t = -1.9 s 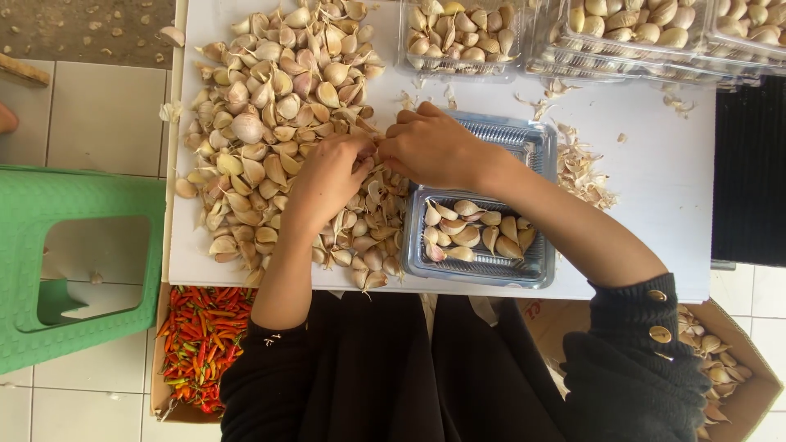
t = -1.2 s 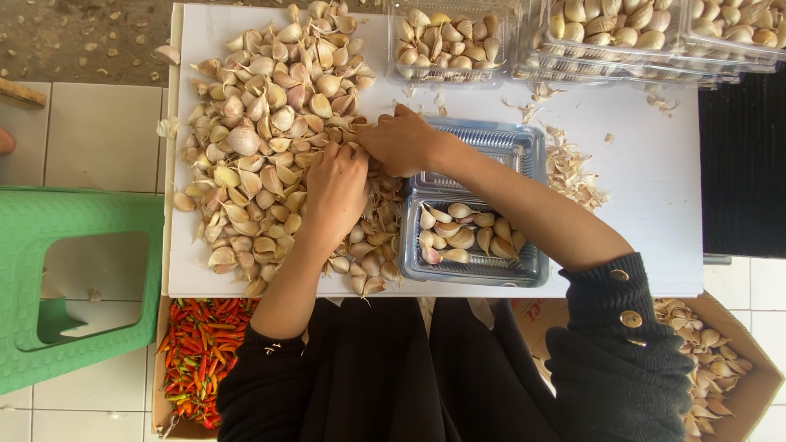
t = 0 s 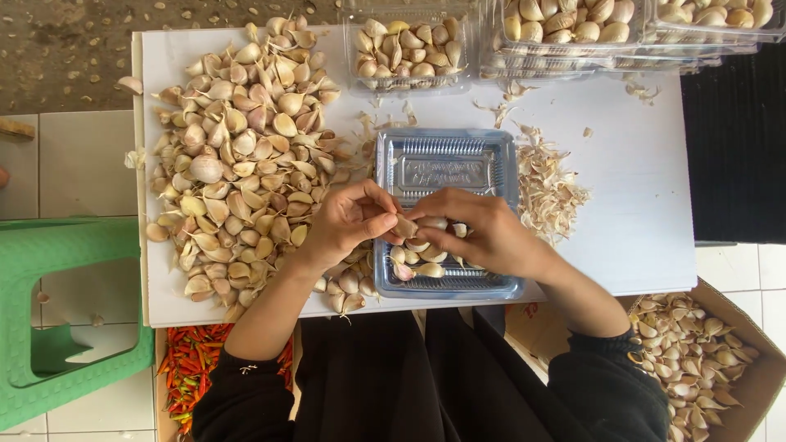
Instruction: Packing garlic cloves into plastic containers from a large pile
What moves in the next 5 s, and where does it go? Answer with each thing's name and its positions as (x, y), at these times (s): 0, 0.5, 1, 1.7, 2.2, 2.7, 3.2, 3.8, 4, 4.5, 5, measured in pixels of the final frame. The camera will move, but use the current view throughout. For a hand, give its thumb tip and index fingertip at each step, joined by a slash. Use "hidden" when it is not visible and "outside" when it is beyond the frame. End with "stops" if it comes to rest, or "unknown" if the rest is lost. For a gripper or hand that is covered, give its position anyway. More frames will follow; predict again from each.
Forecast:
tan garlic clove: (404, 227) (404, 224) (402, 221) (410, 223) (412, 229) (414, 231) (419, 236) (414, 233) (413, 231) (425, 227) (420, 231)
plump pinkish garlic clove: (432, 222) (435, 216) (427, 220) hidden hidden hidden hidden hidden hidden hidden (504, 225)
left hand: (394, 226)/(394, 216) (397, 233)/(390, 223) (415, 236)/(416, 199) (413, 251)/(411, 235) (416, 254)/(413, 242) (415, 250)/(414, 247) (421, 253)/(422, 254) (414, 251)/(413, 250) (414, 248)/(413, 247) (425, 250)/(432, 240) (415, 246)/(422, 217)
right hand: (419, 235)/(407, 218) (426, 231)/(418, 205) (427, 230)/(422, 209) (437, 234)/(429, 227) (447, 224)/(442, 221) (524, 161)/(527, 145) (446, 228)/(443, 230) (467, 242)/(459, 239) (530, 165)/(527, 163) (436, 253)/(429, 233) (501, 229)/(496, 213)

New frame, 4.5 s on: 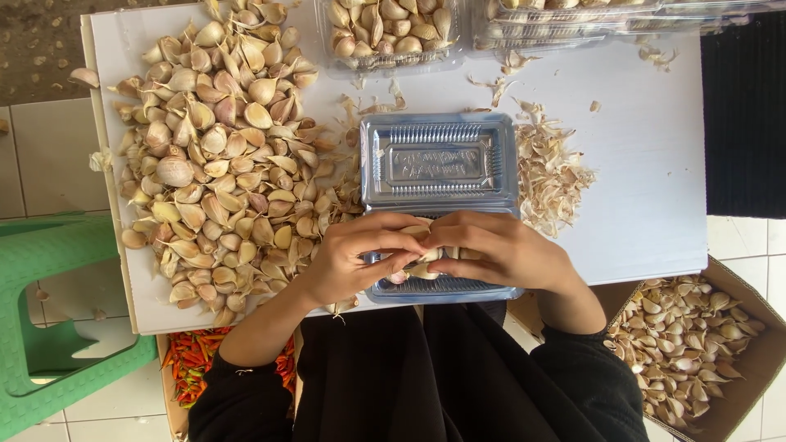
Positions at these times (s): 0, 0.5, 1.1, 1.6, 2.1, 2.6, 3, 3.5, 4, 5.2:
tan garlic clove: (415, 233) (410, 237) (425, 270) (445, 279) (458, 273) stops
plump pinkish garlic clove: hidden (502, 226) (479, 274) (484, 270) stops
cream garlic clove: hidden hidden hidden hidden hidden hidden hidden hidden (281, 141) (354, 176)
left hand: (415, 259)/(422, 250) (405, 254)/(411, 224) (419, 281)/(428, 267) (440, 290)/(439, 282) (455, 280)/(448, 278) (453, 276)/(454, 276) (374, 213)/(384, 203) (312, 175)/(316, 159) (288, 144)/(280, 122) (356, 177)/(354, 158)
right hand: (427, 264)/(418, 245) (499, 234)/(492, 217) (488, 290)/(479, 272) (490, 254)/(485, 250) (486, 240)/(483, 231) (482, 237)/(473, 227) (468, 222)/(462, 215) (339, 185)/(340, 180) (325, 152)/(330, 149) (413, 171)/(409, 159)

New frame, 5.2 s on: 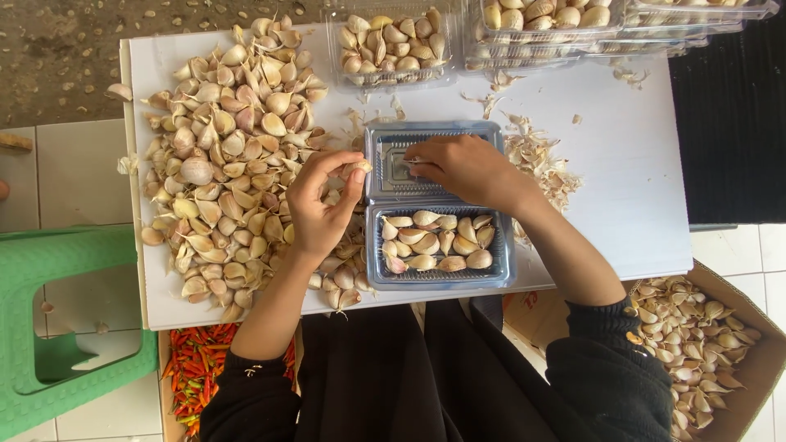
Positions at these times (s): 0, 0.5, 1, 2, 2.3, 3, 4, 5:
cream garlic clove: (359, 168) (370, 172) (368, 171) (368, 175) (376, 179) (404, 201) stops
left hand: (361, 169)/(359, 153) (373, 176)/(381, 157) (371, 178)/(378, 161) (370, 178)/(376, 162) (380, 188)/(379, 172) (390, 215)/(394, 199) (391, 210)/(394, 201) (355, 180)/(358, 172)
right hand: (412, 170)/(408, 161) (477, 165)/(471, 159) (422, 167)/(421, 160) (414, 161)/(412, 155) (525, 181)/(523, 176) (418, 211)/(395, 184) (423, 207)/(409, 193) (418, 208)/(411, 197)

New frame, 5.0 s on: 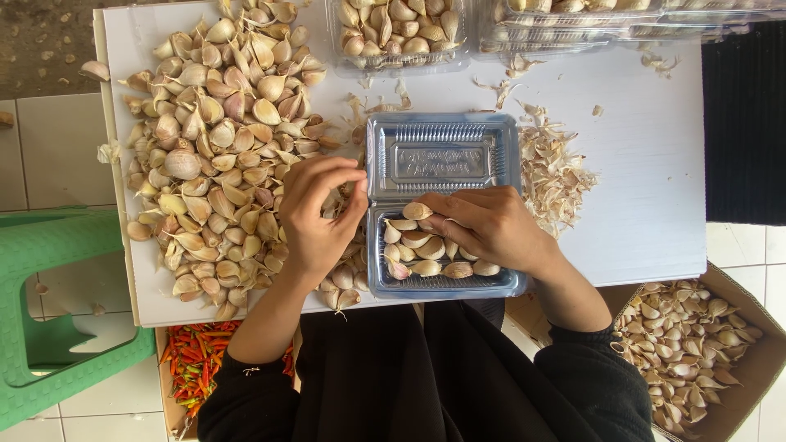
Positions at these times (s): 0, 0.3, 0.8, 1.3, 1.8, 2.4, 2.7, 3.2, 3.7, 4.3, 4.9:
cream garlic clove: (416, 211) (416, 215) (416, 211) (415, 213) (416, 221) (416, 225) (416, 224) (416, 227) (414, 225) (412, 222) (402, 231)
left hand: (357, 181)/(361, 174) (402, 226)/(407, 217) (401, 221)/(404, 216) (400, 226)/(402, 223) (411, 230)/(413, 210) (413, 230)/(411, 219) stops
right hand: (427, 217)/(419, 204) (427, 220)/(419, 207) (432, 215)/(422, 203) (429, 219)/(421, 206) (427, 221)/(422, 212) (433, 223)/(427, 220) (435, 225)/(430, 222) (436, 231)/(426, 224) (436, 228)/(432, 225) (433, 239)/(419, 234) (438, 239)/(424, 231)

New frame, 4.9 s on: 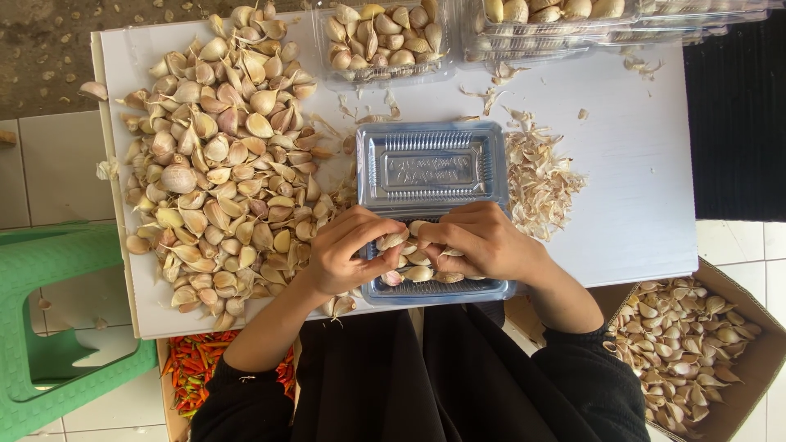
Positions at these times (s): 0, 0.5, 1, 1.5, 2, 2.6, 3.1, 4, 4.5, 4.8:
cream garlic clove: (392, 238) (374, 228) (386, 222) (388, 229) (389, 235) (406, 264) (424, 273) (452, 280) stops
slender pale garlic clove: hidden hidden (544, 166) (445, 219) (438, 225) hidden hidden (477, 281) hidden hidden
left hand: (399, 240)/(403, 228) (382, 229)/(383, 218) (391, 230)/(383, 223) (390, 230)/(396, 221) (397, 238)/(401, 226) (417, 275)/(417, 261) (427, 285)/(425, 275) (442, 289)/(448, 295) (438, 285)/(453, 291) (438, 281)/(453, 287)
right hand: (426, 245)/(412, 237) (479, 208)/(478, 220) (519, 166)/(512, 148) (445, 232)/(422, 204) (433, 233)/(413, 206) (446, 278)/(431, 271) (473, 285)/(472, 281) (467, 277)/(465, 273) (463, 281)/(464, 273) (460, 282)/(462, 276)

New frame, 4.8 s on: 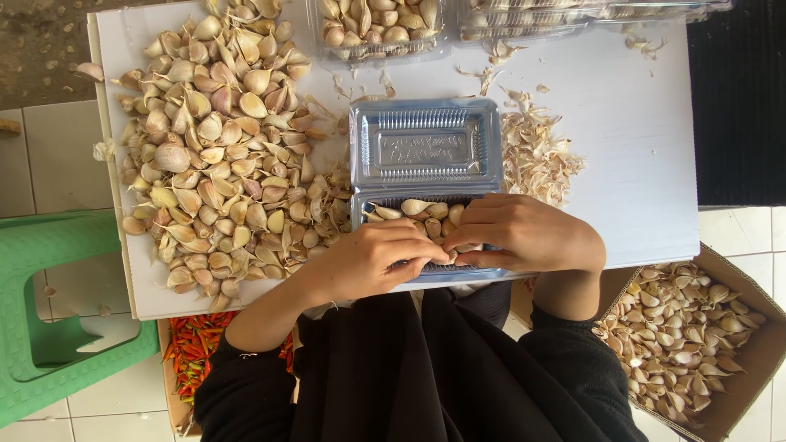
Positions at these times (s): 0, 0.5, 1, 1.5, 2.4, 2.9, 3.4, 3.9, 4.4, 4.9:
ivory pointed garlic clove: hidden hidden hidden hidden hidden (307, 126) (354, 149) (356, 153) (363, 151) (368, 153)
left hand: (430, 257)/(445, 263) (371, 179)/(387, 172) (246, 100)/(256, 89) (290, 152)/(298, 127) (315, 153)/(301, 150) (306, 138)/(298, 106) (359, 164)/(356, 134) (363, 166)/(351, 139) (359, 169)/(351, 142) (366, 170)/(360, 142)
right hand: (453, 258)/(455, 253) (448, 257)/(448, 249) (446, 264)/(435, 246) (392, 200)/(386, 195) (306, 123)/(293, 110) (323, 87)/(320, 76) (380, 151)/(359, 135) (372, 153)/(359, 144) (460, 136)/(469, 135) (394, 160)/(395, 146)

